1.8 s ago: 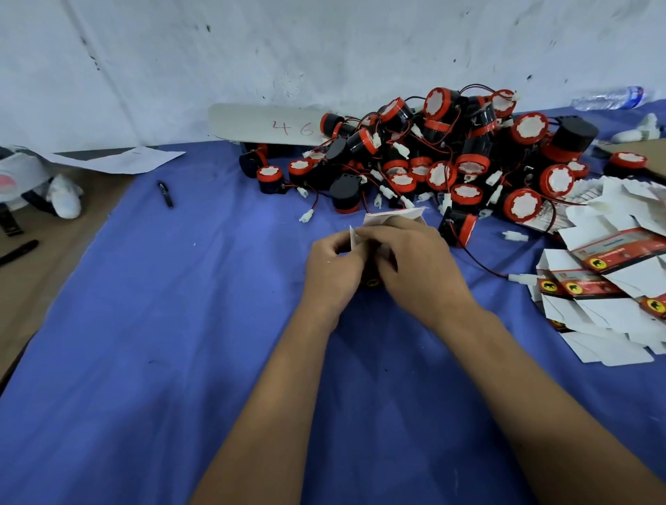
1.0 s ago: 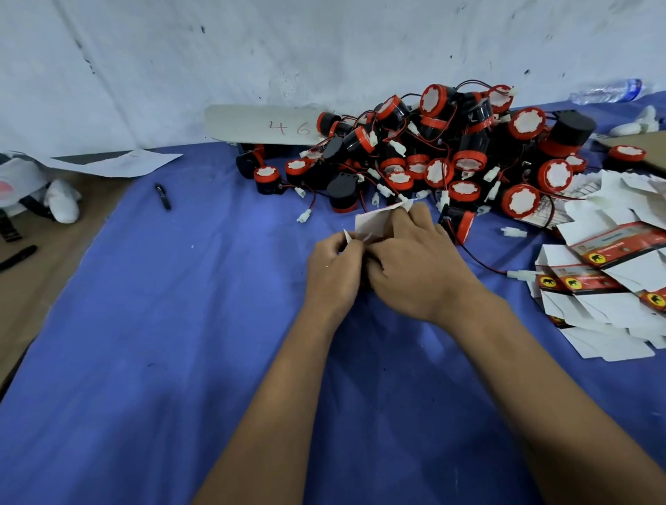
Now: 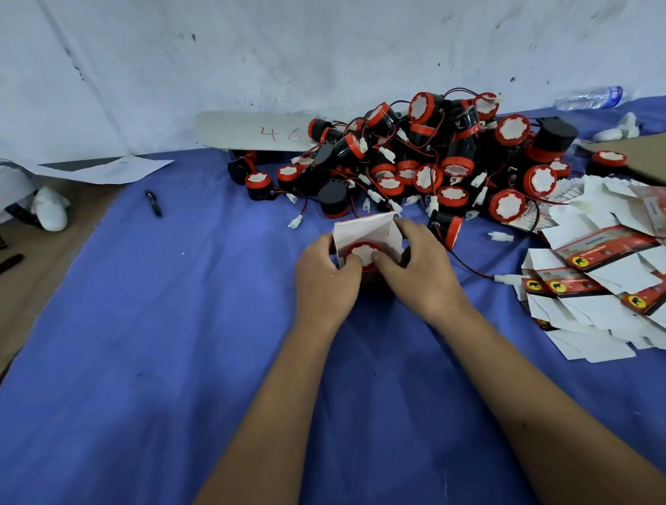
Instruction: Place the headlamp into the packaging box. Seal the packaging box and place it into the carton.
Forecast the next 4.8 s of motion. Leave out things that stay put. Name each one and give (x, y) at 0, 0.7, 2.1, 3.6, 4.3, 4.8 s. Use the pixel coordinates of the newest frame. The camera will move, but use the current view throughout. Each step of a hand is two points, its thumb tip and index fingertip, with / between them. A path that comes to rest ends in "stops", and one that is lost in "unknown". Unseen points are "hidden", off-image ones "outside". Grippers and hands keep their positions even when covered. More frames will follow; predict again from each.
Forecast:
red and white packaging box: (368, 255) (358, 272) (353, 275) (355, 271) hidden hidden
left hand: (352, 253)/(352, 232) (323, 233)/(332, 257) (328, 249)/(347, 250) (352, 282)/(347, 275) unknown
right hand: (371, 250)/(378, 224) (386, 227)/(388, 241) (364, 258)/(359, 247) (367, 264)/(361, 257) unknown

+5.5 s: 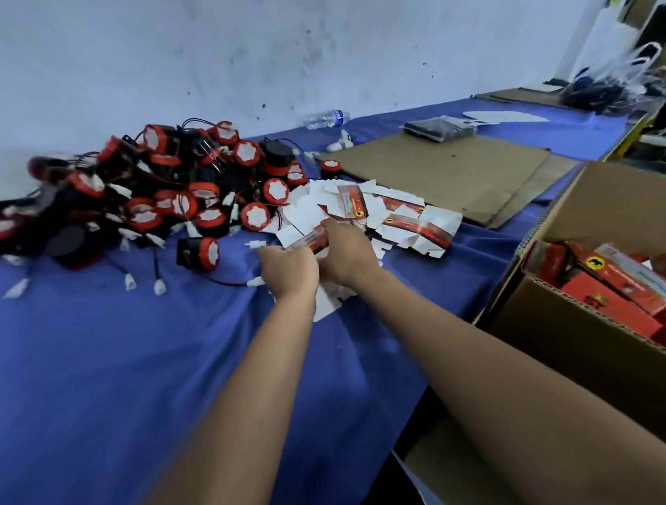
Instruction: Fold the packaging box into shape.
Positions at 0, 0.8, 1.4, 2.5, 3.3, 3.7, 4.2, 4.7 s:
red and white packaging box: (310, 241) (9, 301) (90, 279) (44, 318) (58, 319) (39, 319) (31, 320) (69, 308)
left hand: (293, 256)/(288, 253) outside/(40, 280) (21, 296)/(53, 285) outside (19, 302)/(18, 289) outside outside (3, 308)/(42, 290)
right hand: (307, 260)/(323, 240) (21, 336)/(29, 270) (104, 295)/(107, 287) (32, 362)/(30, 305) (75, 359)/(42, 291) (56, 375)/(29, 284) (40, 402)/(24, 286) (74, 317)/(84, 280)

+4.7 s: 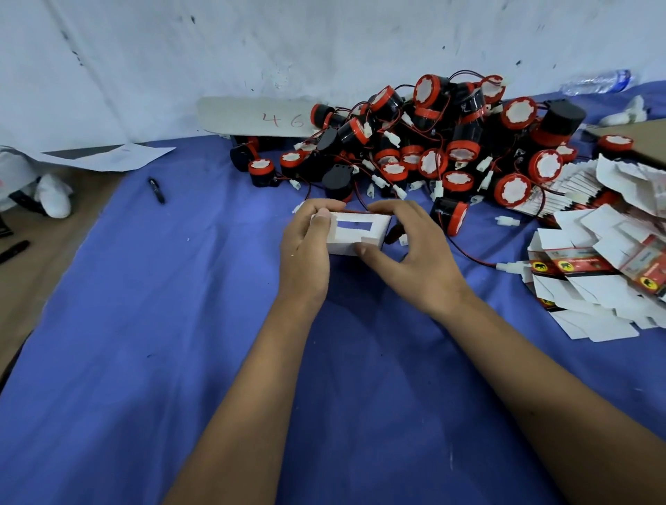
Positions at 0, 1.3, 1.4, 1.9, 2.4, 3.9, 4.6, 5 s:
red and white packaging box: (354, 233) (362, 243) (358, 243) (371, 242) (367, 244) (375, 237) (378, 233) (382, 230)
left hand: (323, 219)/(344, 212) (318, 218)/(327, 225) (314, 216)/(324, 225) (343, 222)/(349, 224) (373, 223)/(357, 223) (371, 220)/(367, 209) (360, 220)/(360, 199) (357, 218)/(369, 203)
right hand: (361, 243)/(371, 212) (391, 227)/(374, 230) (392, 233)/(375, 239) (392, 235)/(402, 221) (388, 233)/(398, 237) (388, 240)/(399, 220) (393, 213)/(390, 212) (393, 205)/(395, 220)

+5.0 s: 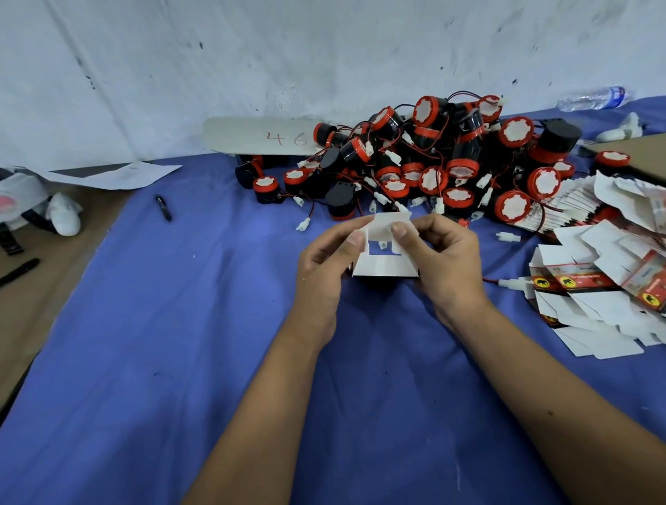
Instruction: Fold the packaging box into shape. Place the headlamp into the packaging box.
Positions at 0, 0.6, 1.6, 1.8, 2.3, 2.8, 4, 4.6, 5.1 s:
red and white packaging box: (385, 248) (360, 246) (373, 250) (377, 251) (377, 248) (387, 254) (382, 258) (360, 265) (336, 256)
black and red headlamp: (461, 222) (461, 222) (461, 222) (461, 222) (461, 222) (461, 222) (461, 222) (455, 229) (404, 244)
left hand: (361, 237)/(371, 222) (345, 227)/(342, 224) (386, 276)/(357, 206) (390, 276)/(366, 214) (395, 276)/(362, 209) (398, 292)/(376, 217) (361, 254)/(366, 225) (338, 266)/(330, 244) (306, 262)/(305, 238)
right hand: (395, 223)/(397, 238) (383, 239)/(397, 247) (380, 239)/(378, 225) (381, 240)/(377, 231) (378, 241)/(380, 226) (383, 258)/(382, 236) (379, 269)/(383, 242) (442, 209)/(440, 203) (398, 248)/(400, 231)

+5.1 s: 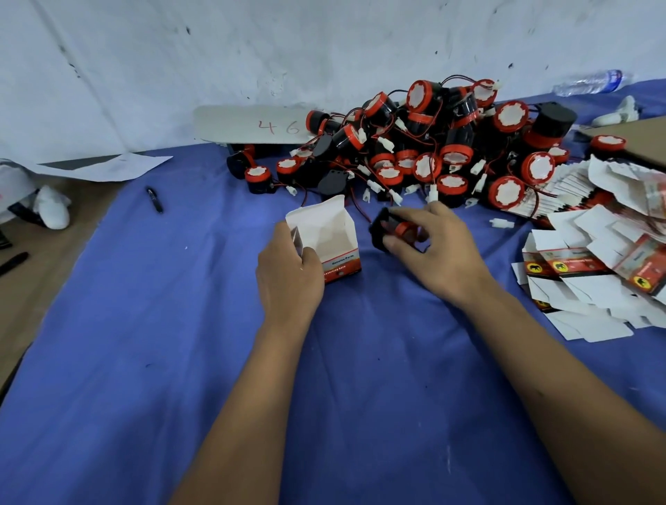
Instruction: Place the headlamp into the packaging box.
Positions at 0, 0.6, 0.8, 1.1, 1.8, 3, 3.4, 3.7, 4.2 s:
red and white packaging box: (328, 245) (334, 242) (346, 237) (370, 238) (364, 245) (359, 229) (358, 230) (375, 238) (338, 230)
black and red headlamp: (395, 231) (380, 233) (374, 250) (387, 238) (368, 248) (366, 233) (366, 234) (380, 244) (376, 215)
left hand: (298, 251)/(297, 228) (309, 252)/(307, 222) (342, 251)/(332, 250) (378, 255)/(362, 245) (352, 256)/(348, 245) (371, 260)/(348, 220) (379, 265)/(349, 227) (376, 271)/(352, 231) (358, 251)/(315, 214)
right hand: (390, 236)/(392, 219) (377, 219)/(377, 208) (364, 226)/(380, 235) (376, 213)/(399, 216) (366, 253)/(379, 235) (357, 246)/(380, 227) (362, 246)/(375, 218) (363, 255)/(383, 242) (359, 243)/(381, 213)

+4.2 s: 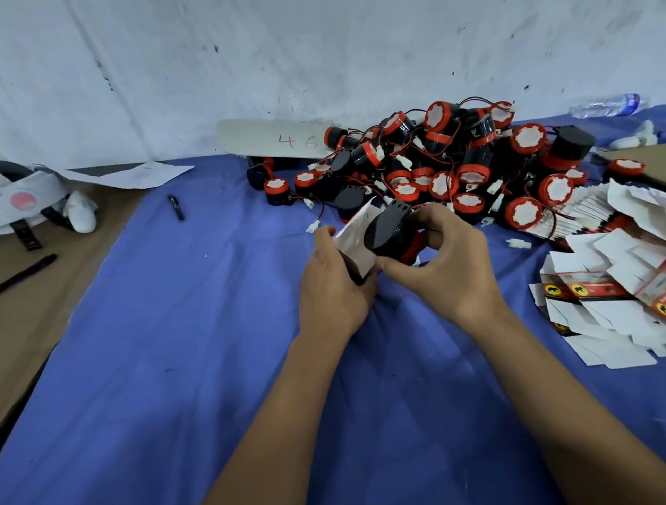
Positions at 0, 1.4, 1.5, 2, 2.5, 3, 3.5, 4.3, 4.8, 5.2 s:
red and white packaging box: (356, 245) (388, 256) (385, 258) (382, 249) (382, 249) (377, 250) (376, 250) (377, 241) stops
black and red headlamp: (396, 233) (402, 251) (395, 255) (376, 256) (376, 255) (379, 258) (376, 259) (377, 254) (382, 252) (385, 252)
left hand: (376, 266)/(334, 229) (393, 281)/(372, 253) (397, 284)/(369, 257) (368, 261)/(348, 223) (371, 257)/(362, 253) (365, 270)/(372, 258) (375, 272)/(368, 256) (366, 276)/(386, 255) (373, 272)/(389, 265) (371, 277)/(389, 269)
right hand: (378, 259)/(400, 230) (384, 240)/(410, 268) (390, 251)/(420, 273) (391, 254)/(403, 258) (411, 237)/(410, 228) (405, 250)/(415, 242) (407, 251)/(402, 237) (401, 246)/(393, 233) (401, 244)/(393, 236) (405, 243)/(394, 225)

